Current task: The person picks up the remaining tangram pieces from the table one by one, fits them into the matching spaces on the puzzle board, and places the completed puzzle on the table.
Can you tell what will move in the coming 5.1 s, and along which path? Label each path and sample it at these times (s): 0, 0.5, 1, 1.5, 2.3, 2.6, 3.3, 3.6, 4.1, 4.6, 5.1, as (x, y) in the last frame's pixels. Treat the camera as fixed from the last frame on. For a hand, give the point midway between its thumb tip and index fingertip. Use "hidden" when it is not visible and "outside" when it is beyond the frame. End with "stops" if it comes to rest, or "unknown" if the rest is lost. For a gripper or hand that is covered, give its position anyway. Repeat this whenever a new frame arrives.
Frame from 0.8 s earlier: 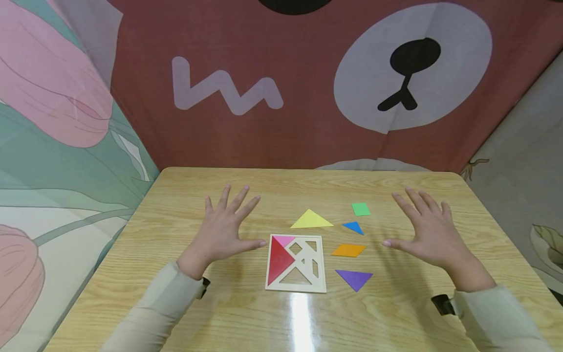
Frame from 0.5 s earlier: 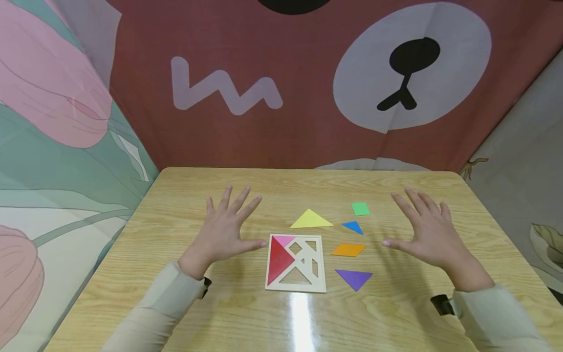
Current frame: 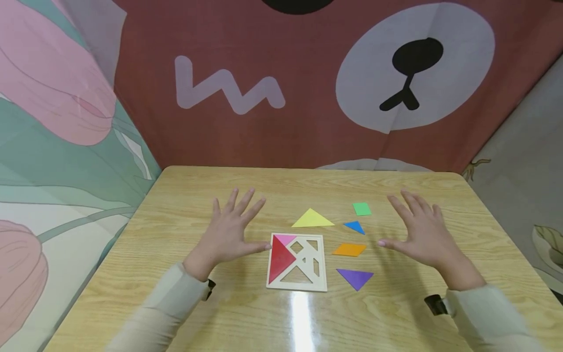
right hand: (386, 219) (377, 220) (366, 222) (353, 220) (338, 225) (334, 227) (328, 225) (326, 223) (323, 219) (318, 219) (315, 220)

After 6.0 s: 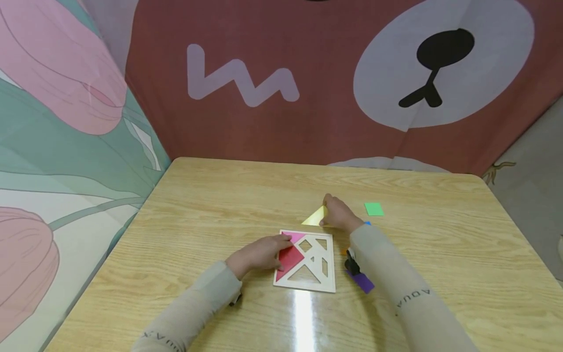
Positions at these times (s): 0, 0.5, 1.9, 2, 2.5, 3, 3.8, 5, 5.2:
large yellow triangle tangram piece: (318, 217) (327, 220) (325, 225) (324, 225) (323, 231) (326, 238) (322, 246) (316, 257) (315, 259)
right hand: (324, 215) (334, 214) (333, 216) (332, 217) (330, 223) (331, 229) (328, 236) (322, 247) (321, 249)

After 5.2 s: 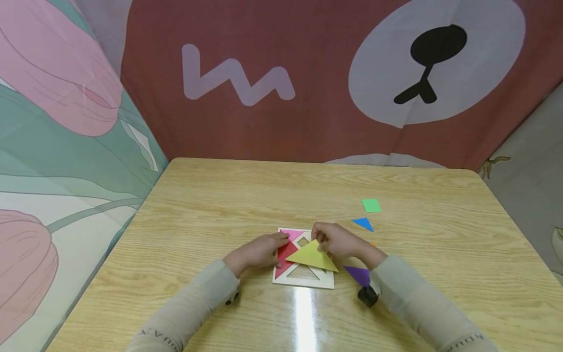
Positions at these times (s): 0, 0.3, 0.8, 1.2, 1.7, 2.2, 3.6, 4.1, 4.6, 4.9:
large yellow triangle tangram piece: (312, 256) (311, 259) (310, 263) (309, 266) (308, 267) (306, 271) stops
right hand: (319, 246) (317, 248) (315, 252) (313, 255) (312, 258) (310, 259) (305, 264) stops

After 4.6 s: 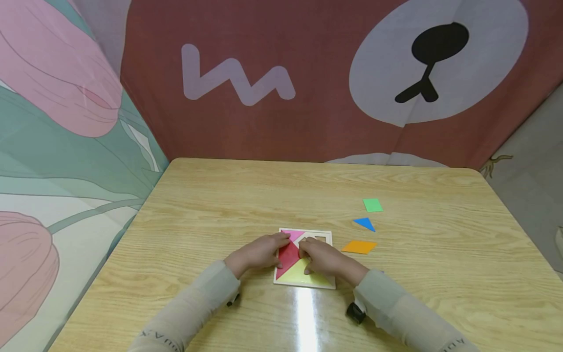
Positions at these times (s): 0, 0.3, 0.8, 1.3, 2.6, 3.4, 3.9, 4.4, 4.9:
right hand: (306, 267) (306, 267) (306, 269) (308, 270) (317, 264) (326, 263) (329, 262) (333, 262) (338, 259)

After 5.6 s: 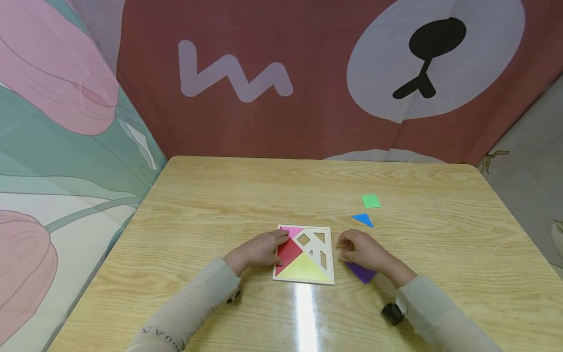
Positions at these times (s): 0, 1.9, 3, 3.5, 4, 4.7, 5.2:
orange parallelogram tangram piece: (363, 242) (363, 242) (353, 239) (352, 238) (352, 239) (352, 237) (356, 241)
right hand: (342, 252) (353, 246) (357, 242) (355, 242) (356, 244) (356, 244) (359, 241)

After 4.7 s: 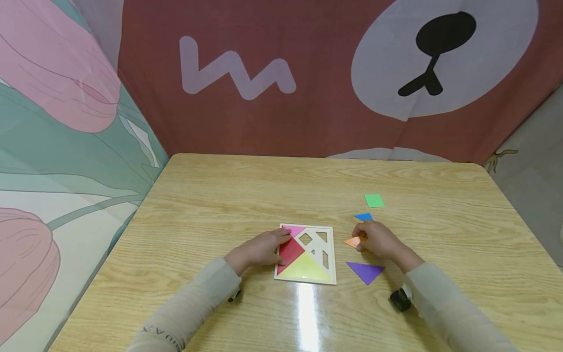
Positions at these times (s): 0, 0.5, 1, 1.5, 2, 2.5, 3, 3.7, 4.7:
orange parallelogram tangram piece: (355, 242) (361, 245) (361, 246) (360, 247) (356, 246) (354, 246) (351, 248) (346, 248) (340, 248)
right hand: (358, 244) (362, 241) (361, 239) (360, 239) (358, 237) (357, 236) (354, 238) (351, 240) (346, 240)

